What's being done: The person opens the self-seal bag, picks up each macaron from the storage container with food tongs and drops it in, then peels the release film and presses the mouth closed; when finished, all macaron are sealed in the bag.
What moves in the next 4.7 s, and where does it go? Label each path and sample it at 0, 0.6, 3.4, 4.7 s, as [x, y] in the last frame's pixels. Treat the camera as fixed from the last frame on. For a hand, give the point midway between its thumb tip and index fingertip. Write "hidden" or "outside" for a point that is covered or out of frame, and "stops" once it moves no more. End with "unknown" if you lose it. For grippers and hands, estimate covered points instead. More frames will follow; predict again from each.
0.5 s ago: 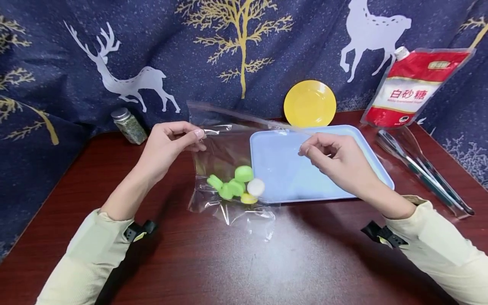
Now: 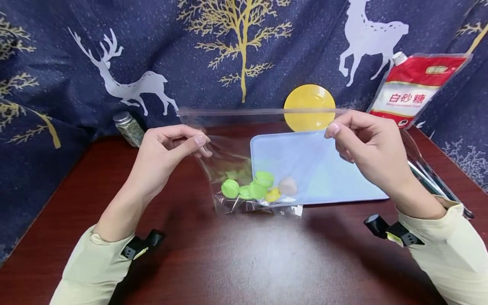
clear self-seal bag of macarons: [261, 163] [275, 162] [305, 184] [310, 177]
left hand: [205, 140] [215, 137] [266, 215] [266, 225]
right hand: [329, 132] [348, 135] [265, 209] [274, 216]

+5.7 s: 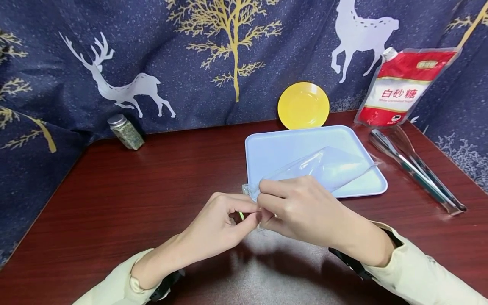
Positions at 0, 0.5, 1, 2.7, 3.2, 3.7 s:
clear self-seal bag of macarons: [299, 173] [302, 170] [280, 195] [279, 185] stops
thin clear release film strip: hidden hidden [263, 195] [283, 168] hidden hidden
left hand: [257, 223] [260, 217] [260, 205] [245, 185] [241, 178] [239, 175]
right hand: [267, 212] [273, 204] [274, 192] [319, 144] unknown

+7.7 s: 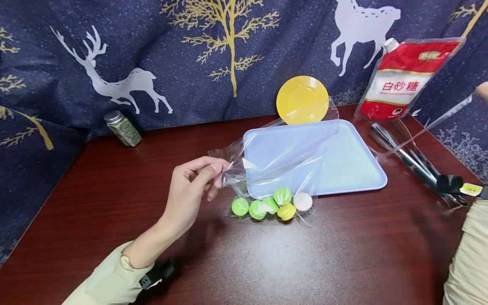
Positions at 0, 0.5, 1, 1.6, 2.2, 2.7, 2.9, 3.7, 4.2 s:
thin clear release film strip: hidden [411, 144] [393, 150] [386, 158] stops
left hand: [223, 167] [224, 167] [223, 167] [220, 165] [211, 155] [202, 144] [207, 151] [200, 141] [200, 141]

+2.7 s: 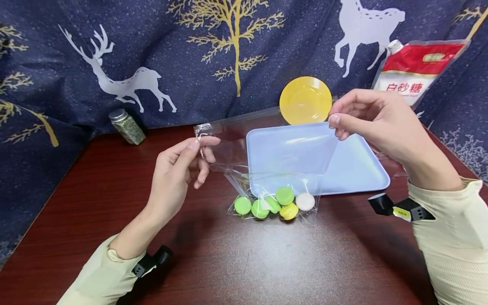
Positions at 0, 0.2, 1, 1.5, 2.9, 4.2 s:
right hand: [332, 119] [336, 117] [343, 117] [342, 117] [343, 122] [340, 123]

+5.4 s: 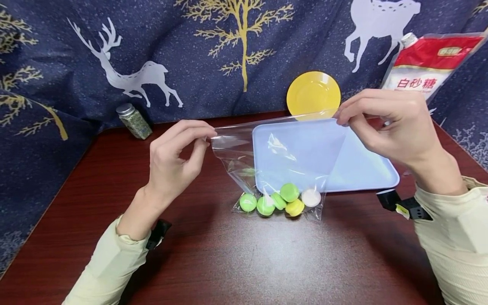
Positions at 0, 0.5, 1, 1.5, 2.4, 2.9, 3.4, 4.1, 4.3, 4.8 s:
clear self-seal bag of macarons: [278, 166] [278, 166] [279, 168] [278, 167] [277, 166] [279, 165] [278, 163] [283, 157] [281, 157] [243, 163]
left hand: [209, 133] [216, 138] [220, 131] [232, 125] [227, 127] [223, 124] [217, 122] [241, 145] [238, 145] [199, 152]
right hand: [346, 116] [341, 124] [291, 102] [240, 136] [301, 124] [333, 119] [344, 112] [342, 110] [331, 117] [285, 163]

